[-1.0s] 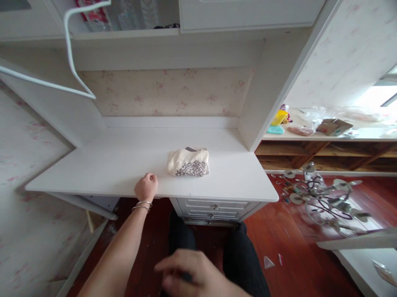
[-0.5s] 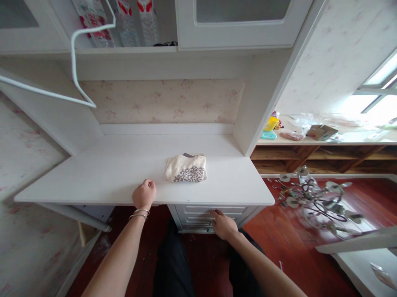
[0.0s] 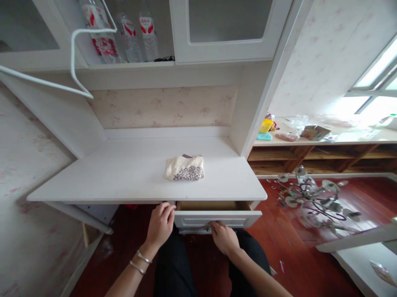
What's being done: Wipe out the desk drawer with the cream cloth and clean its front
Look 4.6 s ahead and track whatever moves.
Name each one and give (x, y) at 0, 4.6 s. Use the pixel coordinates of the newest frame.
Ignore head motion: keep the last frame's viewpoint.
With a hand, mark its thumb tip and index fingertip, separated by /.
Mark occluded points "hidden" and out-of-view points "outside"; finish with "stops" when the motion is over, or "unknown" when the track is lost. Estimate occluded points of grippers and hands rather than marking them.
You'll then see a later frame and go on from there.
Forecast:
cream patterned cloth: (184, 168) (231, 260)
right hand: (214, 227)/(210, 227) (223, 285)/(218, 244)

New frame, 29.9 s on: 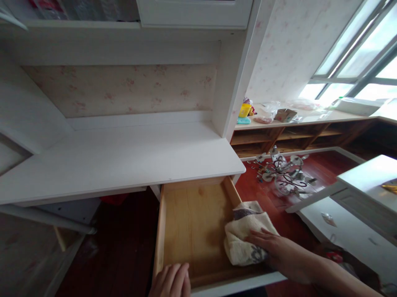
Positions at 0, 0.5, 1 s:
cream patterned cloth: (249, 234) (235, 206) (229, 193)
right hand: (275, 259)/(242, 236) (237, 215)/(225, 210) (230, 201)/(221, 193)

